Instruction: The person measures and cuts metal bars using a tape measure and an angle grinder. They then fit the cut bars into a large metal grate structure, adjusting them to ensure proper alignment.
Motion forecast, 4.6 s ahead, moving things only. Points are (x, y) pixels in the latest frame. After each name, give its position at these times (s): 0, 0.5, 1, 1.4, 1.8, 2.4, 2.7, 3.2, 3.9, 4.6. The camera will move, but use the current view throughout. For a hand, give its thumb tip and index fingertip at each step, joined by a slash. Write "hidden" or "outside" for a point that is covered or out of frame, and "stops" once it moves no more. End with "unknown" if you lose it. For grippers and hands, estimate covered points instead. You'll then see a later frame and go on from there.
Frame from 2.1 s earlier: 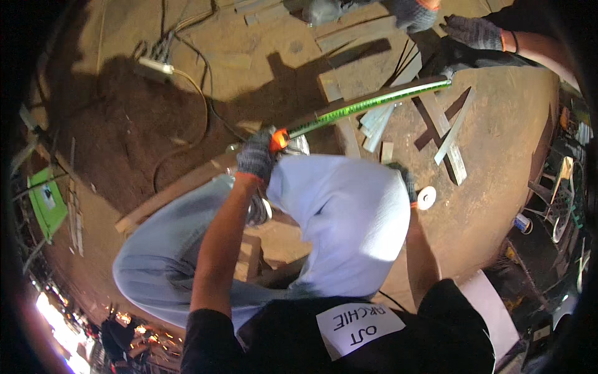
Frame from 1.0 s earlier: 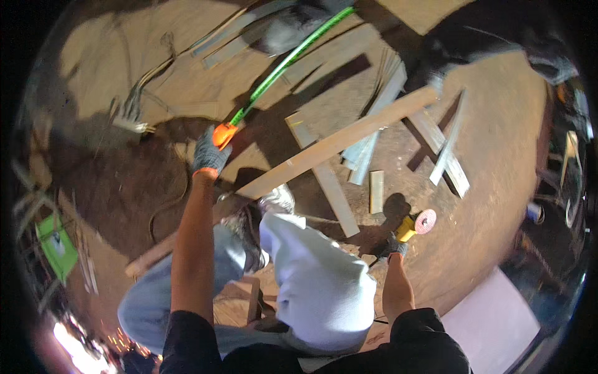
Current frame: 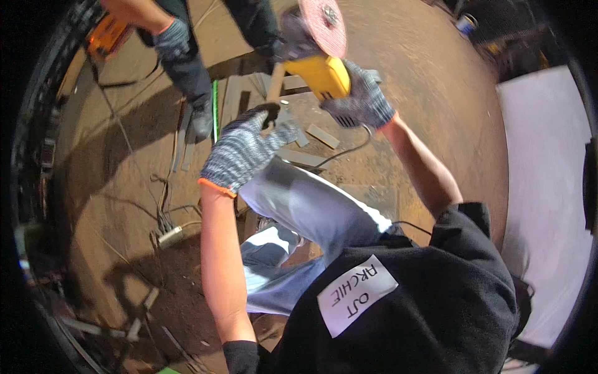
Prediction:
yellow angle grinder with red disc: (318, 67) (313, 98) (225, 147) (221, 151) (298, 82) (349, 77) (348, 84) (339, 88) (304, 108) (289, 114)
long rusty flat metal bar: (276, 86) (276, 86) (276, 86) (276, 86) (276, 86) (276, 86) (276, 86) (276, 86) (254, 192) (253, 171)
left hand: (280, 131)/(269, 109) (334, 92)/(292, 71) (243, 132)/(229, 132) (246, 138)/(235, 132) (309, 101)/(288, 90) (360, 139)/(327, 123) (367, 146)/(340, 129) (363, 144)/(336, 130) (257, 206)/(258, 211) (253, 181)/(249, 184)
right hand: (319, 105)/(322, 69) (342, 124)/(348, 79) (380, 212)/(379, 207) (387, 205)/(386, 202) (310, 77)/(284, 85) (359, 82)/(330, 87) (367, 83)/(339, 90) (351, 96)/(337, 99) (321, 113)/(318, 108) (305, 124)/(304, 117)

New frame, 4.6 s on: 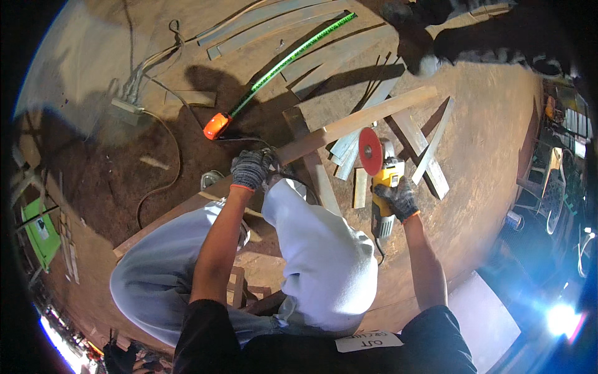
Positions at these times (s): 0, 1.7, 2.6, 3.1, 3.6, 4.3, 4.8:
yellow angle grinder with red disc: (386, 180) (365, 156) stops
long rusty flat metal bar: (280, 157) (278, 171) stops
left hand: (268, 156)/(261, 151) (317, 141)/(284, 123) stops
right hand: (376, 189)/(381, 177) (355, 169)/(362, 159) (357, 167)/(365, 158) (355, 167)/(363, 155) stops

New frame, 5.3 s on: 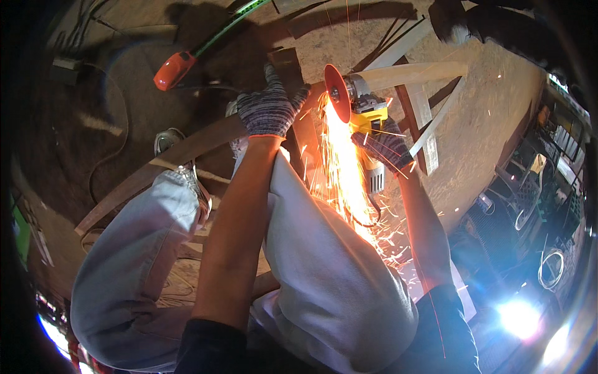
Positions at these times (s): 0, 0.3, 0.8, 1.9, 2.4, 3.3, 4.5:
long rusty flat metal bar: (248, 122) (248, 122) (248, 121) (248, 122) (245, 123) (232, 128) (235, 127)
right hand: (352, 138)/(359, 120) (349, 142)/(357, 120) (350, 147)/(358, 122) (349, 150)/(358, 127) (349, 147)/(358, 123) (345, 140)/(353, 122) (348, 135)/(353, 116)

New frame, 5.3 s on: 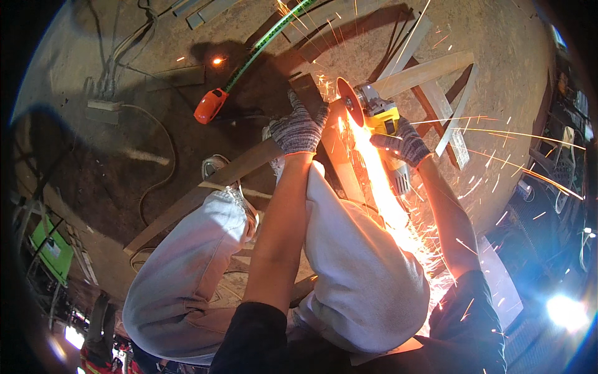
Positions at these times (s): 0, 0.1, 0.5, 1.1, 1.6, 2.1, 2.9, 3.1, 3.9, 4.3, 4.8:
yellow angle grinder with red disc: (382, 122) (373, 114) (378, 121) (380, 121) (380, 120) (381, 121) (381, 124) (379, 123) (380, 125) (400, 156) (442, 176)
long rusty flat metal bar: (273, 149) (270, 149) (275, 149) (277, 147) (277, 147) (278, 148) (278, 147) (278, 147) (276, 149) (232, 174) (175, 134)
left hand: (326, 109)/(285, 90) (323, 110)/(282, 93) (326, 110)/(285, 89) (327, 110)/(286, 90) (328, 110)/(287, 92) (327, 109)/(286, 90) (325, 110)/(286, 88) (328, 110)/(286, 89) (328, 110)/(286, 89) (325, 109)/(286, 94) (296, 62)/(268, 42)
right hand: (370, 140)/(372, 126) (364, 131)/(364, 116) (369, 136)/(373, 122) (371, 141)/(373, 123) (371, 140)/(373, 122) (372, 140)/(374, 123) (372, 142)/(374, 125) (371, 142)/(373, 124) (372, 144)/(374, 126) (394, 164)/(397, 155) (457, 185)/(426, 155)

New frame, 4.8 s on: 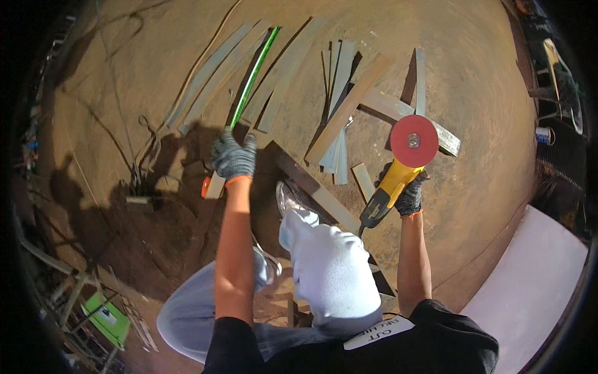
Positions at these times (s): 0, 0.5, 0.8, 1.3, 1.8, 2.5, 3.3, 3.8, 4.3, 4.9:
yellow angle grinder with red disc: (399, 175) (371, 143) (355, 139) (358, 146) (357, 155) (349, 138) (492, 36) hidden hidden hidden
long rusty flat metal bar: (206, 213) (214, 224) (214, 224) (214, 224) (214, 224) (214, 224) (214, 224) hidden hidden hidden
shorter rusty flat metal bar: (348, 108) (352, 100) (291, 78) (168, 173) (157, 182) (151, 184) hidden hidden hidden hidden
left hand: (256, 138)/(233, 131) (330, 149)/(320, 135) (261, 121)/(254, 107) (154, 261)/(140, 240) (133, 276)/(120, 249) (124, 284)/(112, 257) unknown
right hand: (430, 175)/(391, 162) (380, 150)/(368, 143) (356, 148)/(358, 141) (361, 147)/(362, 147) (347, 169)/(363, 166) (337, 169)/(356, 167) unknown

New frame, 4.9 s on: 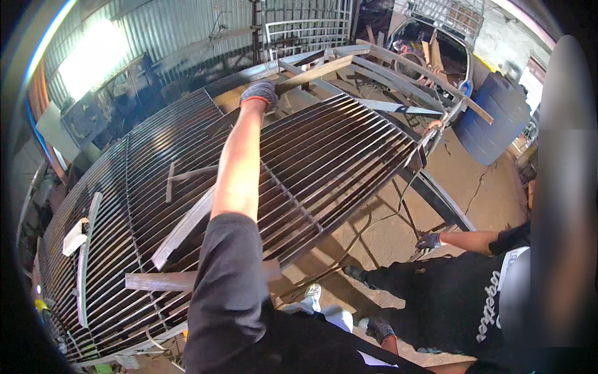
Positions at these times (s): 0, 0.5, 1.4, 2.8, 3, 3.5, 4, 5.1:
shorter rusty flat metal bar: (285, 84) (280, 103) (284, 121) stops
left hand: (271, 96)/(271, 90) (277, 110)/(277, 105) (278, 127)/(277, 124) stops
right hand: (365, 327)/(366, 322) (400, 238)/(397, 240) (429, 245)/(427, 245) (409, 237)/(403, 241) (410, 228)/(404, 233) (440, 188)/(430, 192) (415, 133)/(411, 134) (419, 131)/(413, 134)

